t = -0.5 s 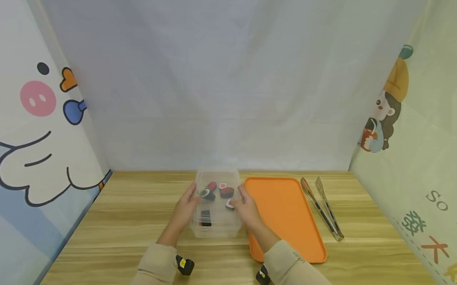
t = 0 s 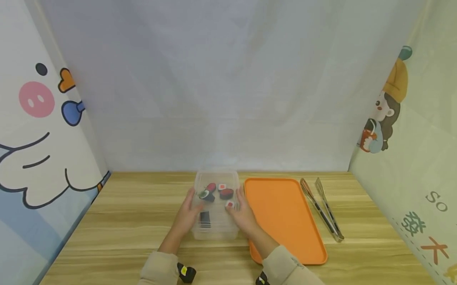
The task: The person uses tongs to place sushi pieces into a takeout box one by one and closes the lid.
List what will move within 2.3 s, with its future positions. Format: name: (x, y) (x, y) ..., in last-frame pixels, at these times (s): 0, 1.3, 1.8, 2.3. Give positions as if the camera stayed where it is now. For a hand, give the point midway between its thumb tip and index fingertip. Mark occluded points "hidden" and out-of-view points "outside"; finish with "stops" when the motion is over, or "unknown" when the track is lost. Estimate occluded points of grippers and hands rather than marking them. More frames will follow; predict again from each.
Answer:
left hand: (197, 193) (200, 203) (197, 195) (199, 190)

